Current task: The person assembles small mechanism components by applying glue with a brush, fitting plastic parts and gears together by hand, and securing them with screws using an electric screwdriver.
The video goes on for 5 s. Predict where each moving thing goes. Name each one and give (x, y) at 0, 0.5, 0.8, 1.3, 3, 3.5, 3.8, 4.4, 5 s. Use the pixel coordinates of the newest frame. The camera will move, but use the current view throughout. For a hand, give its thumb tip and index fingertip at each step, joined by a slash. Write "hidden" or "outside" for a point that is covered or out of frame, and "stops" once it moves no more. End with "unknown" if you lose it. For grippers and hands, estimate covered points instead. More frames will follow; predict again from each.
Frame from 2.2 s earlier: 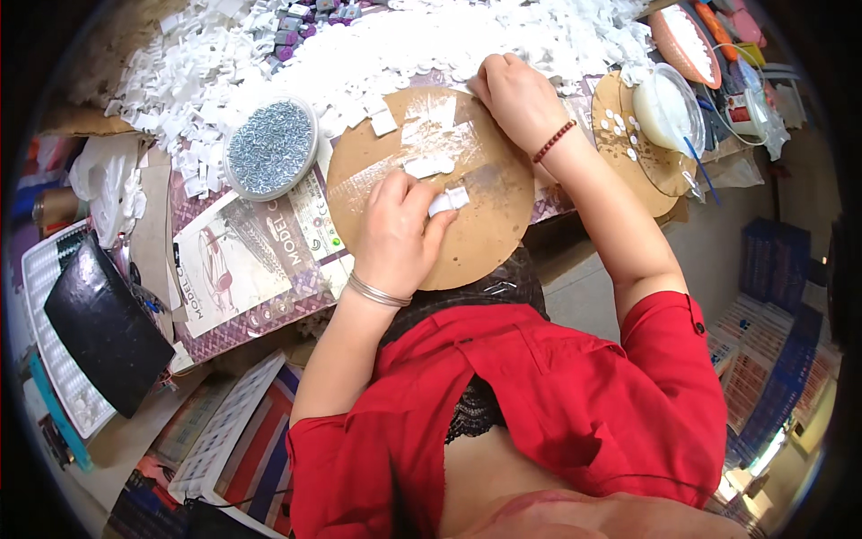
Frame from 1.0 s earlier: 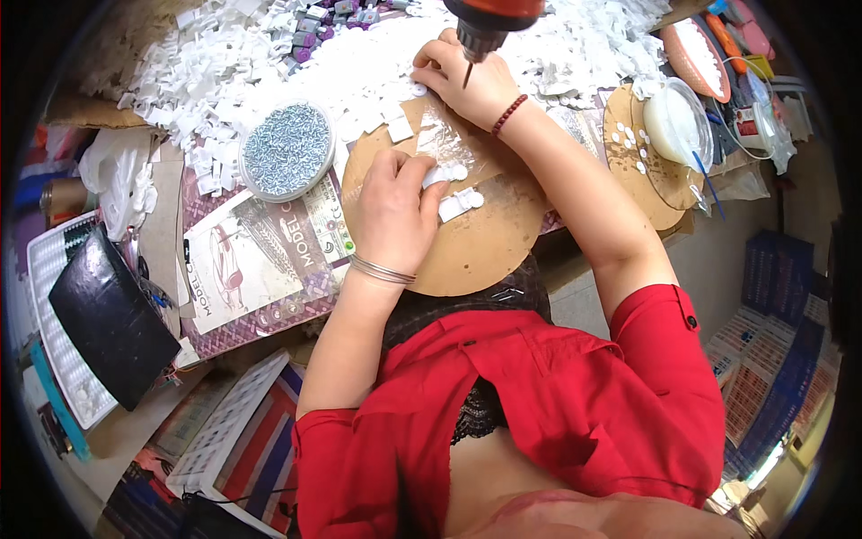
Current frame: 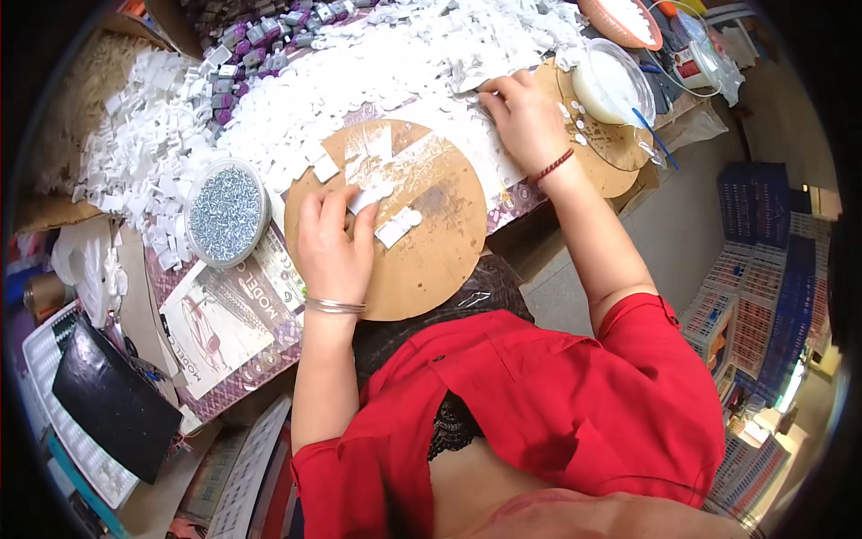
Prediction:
small purple and silver motor: hidden hidden hidden hidden hidden hidden hidden (403, 150) (392, 226)
left hand: (370, 211)/(355, 195) (397, 243)/(384, 227) (389, 223)/(366, 199) (349, 184)/(341, 184) (374, 209)/(347, 167) (367, 209)/(361, 184) (352, 222)/(368, 196) (371, 235)/(362, 213) (391, 239)/(374, 211)
right hand: (481, 100)/(485, 95) (410, 205)/(414, 198) (384, 171)/(384, 163) (330, 122)/(331, 115) (369, 118)/(367, 111) (331, 53)/(328, 46) (331, 33)/(329, 22) (419, 182)/(411, 173) (396, 229)/(385, 205)

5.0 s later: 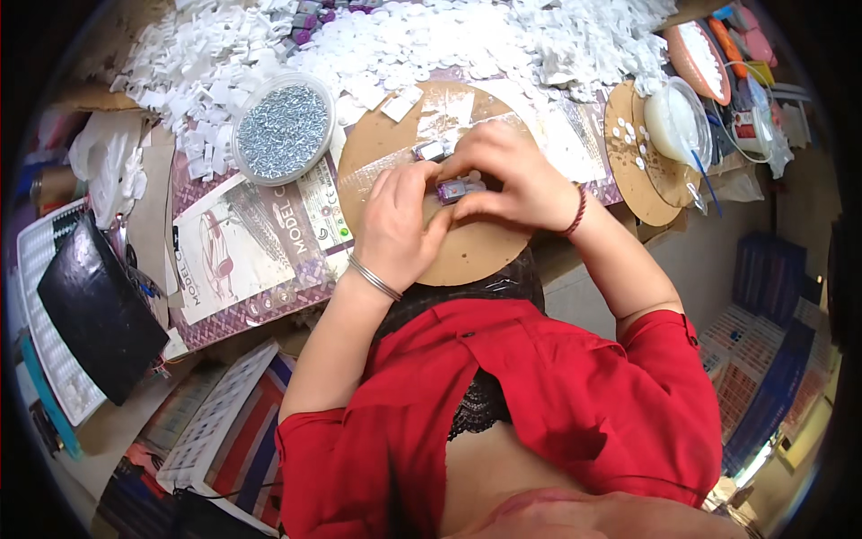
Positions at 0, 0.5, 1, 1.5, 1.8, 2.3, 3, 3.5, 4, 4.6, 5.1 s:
left hand: (444, 203)/(437, 171) (450, 207)/(454, 191) (430, 164)/(433, 154) (428, 166)/(432, 159) (431, 167)/(432, 156) (453, 202)/(452, 187) (453, 204)/(449, 199) (427, 167)/(438, 150) (427, 168)/(429, 158) (429, 162)/(429, 150) (417, 173)/(423, 156)
right hand: (456, 194)/(452, 167) (404, 74)/(413, 66) (449, 129)/(456, 131) (454, 127)/(449, 120) (422, 38)/(430, 39) (478, 176)/(481, 164) (479, 174)/(474, 165) (455, 133)/(448, 122) (453, 139)/(445, 131) (532, 168)/(529, 157) (707, 191)/(718, 187)

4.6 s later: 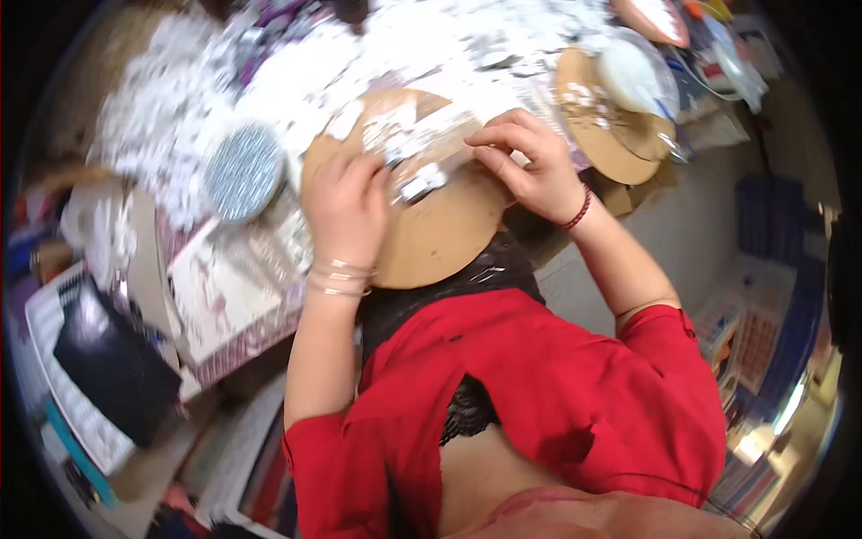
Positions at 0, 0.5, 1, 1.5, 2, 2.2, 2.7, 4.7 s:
thin blue glue brush: (671, 120) (681, 135) (580, 145) (489, 135) (676, 126) (667, 120) stops
white plastic gearbox base: (396, 154) (385, 161) (381, 161) (386, 160) (390, 161) (390, 161) (390, 161) (374, 150)
small purple and silver motor: (389, 159) (378, 164) (378, 164) (382, 162) (384, 164) (384, 164) (384, 164) (364, 159)
left hand: (379, 176)/(376, 165) (369, 189)/(370, 172) (395, 206)/(392, 193) (374, 189)/(377, 176) (397, 209)/(400, 201) (399, 209)/(397, 202) (354, 191)/(350, 175) (367, 163)/(361, 138)
right hand: (480, 157)/(473, 146) (674, 134)/(684, 127) (616, 151)/(608, 139) (518, 136)/(511, 123) (686, 143)/(686, 136) (682, 132)/(706, 134) (521, 18)/(526, 16) (458, 4)/outside

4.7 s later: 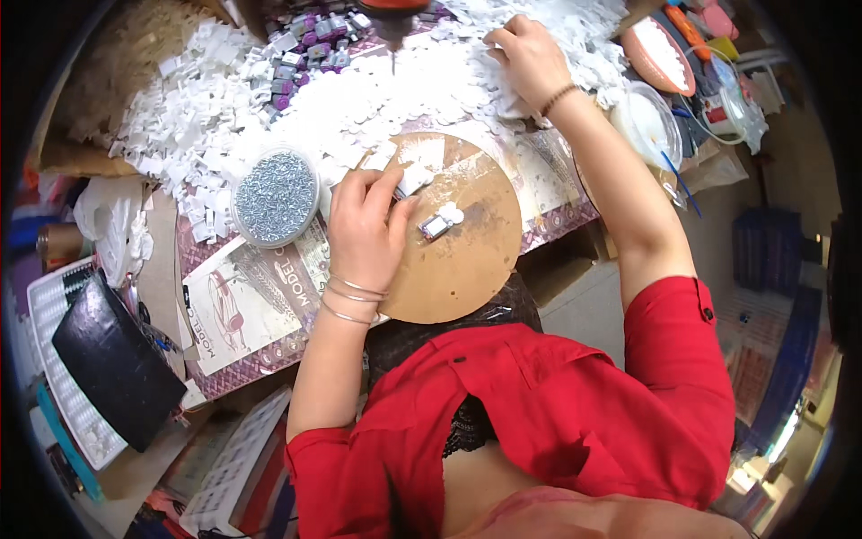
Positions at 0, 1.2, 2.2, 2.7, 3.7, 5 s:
white plastic gearbox base: (440, 221) (448, 217) (448, 215) (450, 210) (454, 210) (452, 257)
white plastic gearbox cover: hidden (450, 211) (451, 209) (468, 188) (457, 205) (456, 254)
left hand: (402, 196)/(399, 171) (444, 236)/(444, 215) (444, 230)/(437, 200) (451, 230)/(435, 197) (451, 225)/(447, 209) (451, 261)/(447, 244)
right hand: (499, 48)/(489, 41) (457, 210)/(464, 189) (467, 214)/(457, 191) (482, 196)/(475, 171) (465, 214)/(463, 190) (468, 239)/(458, 233)

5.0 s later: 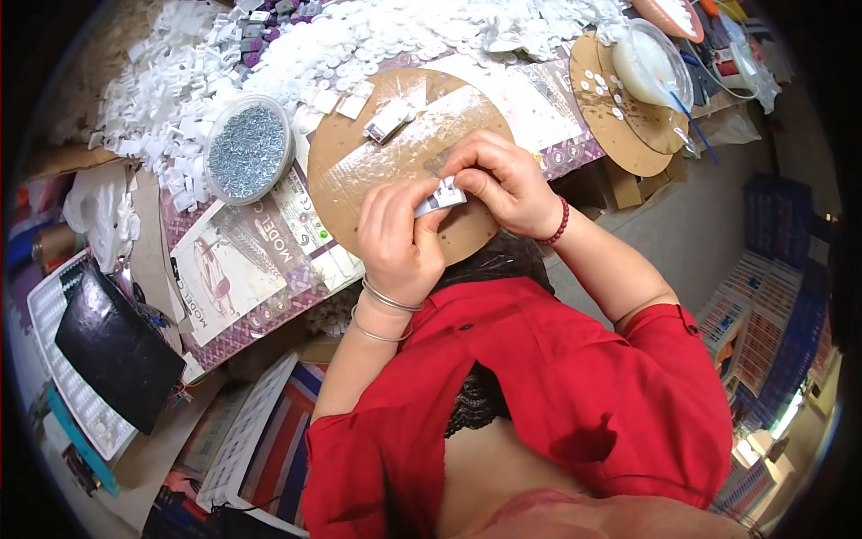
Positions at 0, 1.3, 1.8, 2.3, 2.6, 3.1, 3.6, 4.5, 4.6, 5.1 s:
orange electric screwdriver: outside outside outside outside hidden hidden hidden outside outside (507, 7)
white plastic gearbox base: (440, 199) (418, 189) (421, 196) (395, 177) (391, 173) (391, 173) (390, 173) (402, 164) (393, 169) (392, 164)
white plastic gearbox base: (388, 124) (388, 124) (388, 124) (388, 124) (367, 152) (369, 151) (383, 148) (392, 142) (386, 146) (385, 139)
small purple and silver motor: (374, 132) (374, 132) (374, 132) (374, 132) (354, 154) (355, 154) hidden hidden hidden hidden
small purple and silver motor: hidden hidden (403, 209) (385, 188) (377, 178) (377, 178) (382, 174) (389, 169) hidden hidden
white plastic gearbox cover: (392, 119) (392, 119) (392, 119) (392, 119) (369, 148) (374, 145) (385, 143) (393, 139) (386, 142) (385, 136)
white plastic gearbox cover: (444, 195) (423, 187) (428, 189) (399, 172) (393, 168) (393, 168) (389, 169) (404, 159) (394, 166) (393, 161)
left hand: (440, 204)/(433, 185) (408, 191)/(413, 161) (417, 195)/(405, 179) (395, 180)/(389, 166) (280, 162)/(271, 153) (270, 155)/(264, 152) (371, 158)/(380, 145) (404, 184)/(371, 130) (407, 182)/(374, 132) (402, 173)/(377, 138)
right hand: (457, 180)/(446, 174) (434, 186)/(415, 150) (434, 188)/(427, 165) (412, 124)/(387, 97) (360, 131)/(345, 117) (276, 101)/(276, 93) (416, 161)/(409, 145) unknown

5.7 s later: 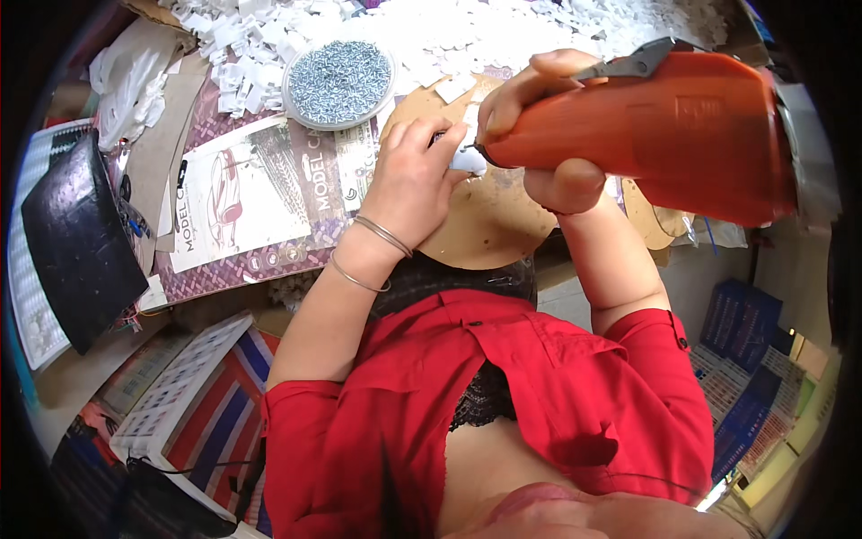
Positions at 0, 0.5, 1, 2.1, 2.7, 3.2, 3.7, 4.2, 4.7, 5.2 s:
orange electric screwdriver: (646, 132) (675, 160) (690, 181) (663, 138) (648, 20) hidden hidden hidden (552, 11) hidden
white plastic gearbox base: (466, 162) (466, 163) (475, 181) (469, 159) (340, 293) hidden hidden hidden hidden hidden
white plastic gearbox base: (467, 135) (468, 137) (465, 153) (472, 138) (330, 269) hidden hidden hidden hidden hidden
white plastic gearbox cover: (469, 132) (471, 135) (471, 150) (475, 136) (333, 267) hidden hidden hidden hidden hidden
white plastic gearbox cover: (469, 159) (469, 158) (479, 179) (473, 157) (344, 293) hidden hidden hidden hidden hidden
white plastic gearbox half: hidden hidden hidden hidden hidden (253, 100) (437, 129) (479, 176) stops
white plastic gearbox half: (454, 88) (454, 88) (454, 88) (454, 88) (454, 88) (455, 84) (460, 120) (462, 122) (465, 127) (461, 131)
left hand: (460, 173)/(458, 139) (445, 172)/(463, 133) (475, 184)/(475, 168) (461, 170)/(459, 121) (339, 257)/(327, 224) (258, 107)/(252, 92) (432, 138)/(429, 122) (466, 154)/(458, 137) (458, 144)/(457, 122) (458, 141)/(457, 119)
right hand: (555, 163)/(530, 38) (644, 204)/(566, 37) (688, 252)/(608, 46) (628, 191)/(558, 47) (698, 28)/outside (485, 91)/(474, 71) (483, 84)/(480, 75) (478, 71)/(487, 68) (497, 100)/(503, 94) (488, 143)/(487, 130)

